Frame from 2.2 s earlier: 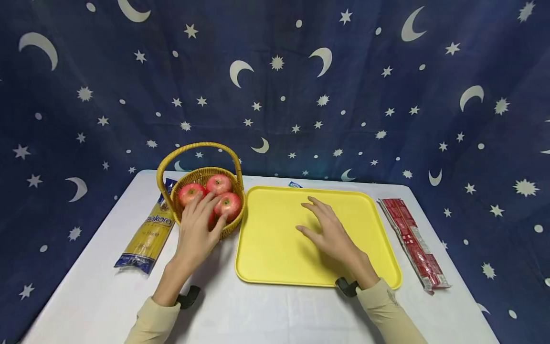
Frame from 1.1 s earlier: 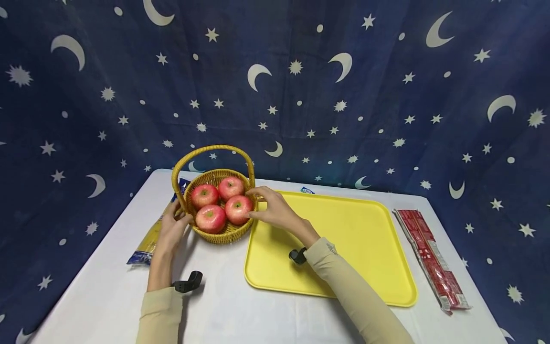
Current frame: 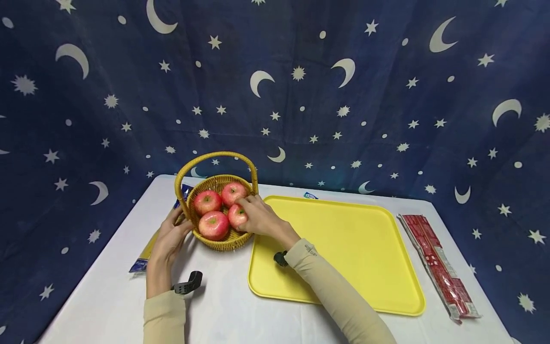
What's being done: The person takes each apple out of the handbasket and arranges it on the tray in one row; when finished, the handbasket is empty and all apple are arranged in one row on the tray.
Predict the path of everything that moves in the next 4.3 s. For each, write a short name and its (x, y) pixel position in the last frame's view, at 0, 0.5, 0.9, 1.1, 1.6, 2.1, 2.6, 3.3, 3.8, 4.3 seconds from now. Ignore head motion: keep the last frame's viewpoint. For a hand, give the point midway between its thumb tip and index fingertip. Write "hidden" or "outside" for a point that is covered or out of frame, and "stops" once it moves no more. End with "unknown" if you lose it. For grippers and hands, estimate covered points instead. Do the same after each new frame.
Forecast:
red apple: (241, 216) (242, 209) (258, 208) (274, 211) (288, 217) stops
right hand: (236, 216) (240, 209) (255, 208) (270, 210) (285, 215) (286, 219) (281, 209) (242, 211) (217, 221) (213, 225)

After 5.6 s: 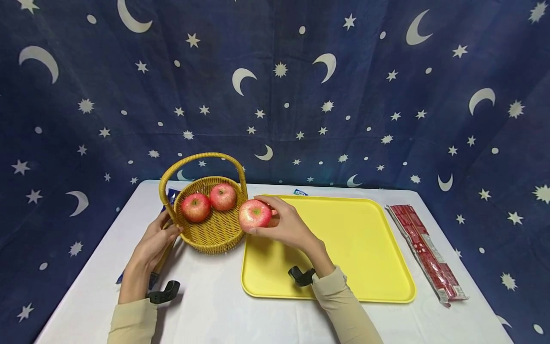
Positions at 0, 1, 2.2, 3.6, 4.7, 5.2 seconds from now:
red apple: (254, 216) (308, 209) (315, 219) stops
red apple: (223, 197) (223, 197) (223, 197) (223, 197) (220, 200) (222, 212)
right hand: (252, 216) (310, 207) (316, 216) (276, 205) (213, 203) (217, 211)

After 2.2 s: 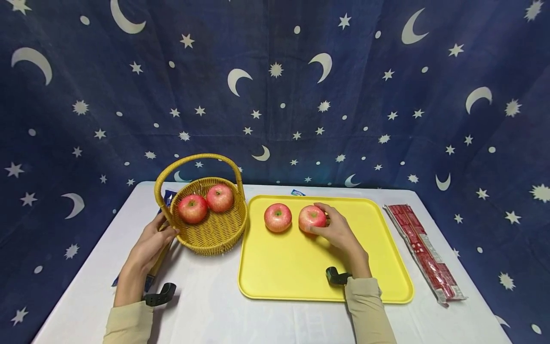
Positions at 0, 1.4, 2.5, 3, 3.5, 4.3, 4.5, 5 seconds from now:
red apple: (220, 198) (220, 198) (217, 201) (219, 214) (227, 211) (282, 216) (296, 217) (325, 211)
right hand: (313, 217) (273, 206) (210, 204) (214, 213) (221, 211) (279, 215) (294, 216) (324, 208)

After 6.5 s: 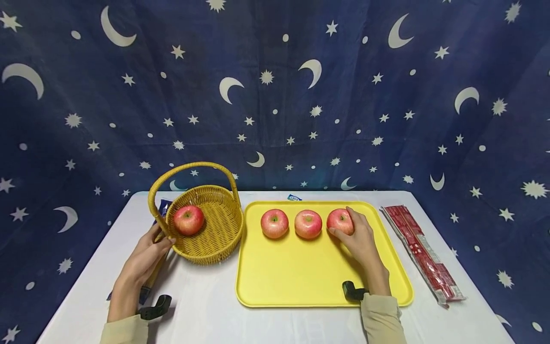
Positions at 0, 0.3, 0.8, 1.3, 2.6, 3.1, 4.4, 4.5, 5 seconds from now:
red apple: (188, 220) (188, 220) (188, 220) (188, 220) (188, 220) (186, 223) (207, 228) (210, 228) (229, 226)
right hand: (343, 219) (340, 221) (338, 210) (276, 215) (196, 212) (183, 224) (201, 227) (203, 228) (228, 225)

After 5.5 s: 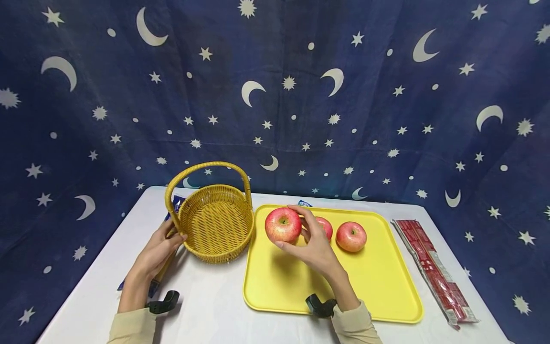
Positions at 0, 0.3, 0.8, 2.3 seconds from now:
red apple: (283, 226) (307, 221) (343, 216) (383, 240)
right hand: (285, 226) (310, 221) (348, 215) (389, 240)

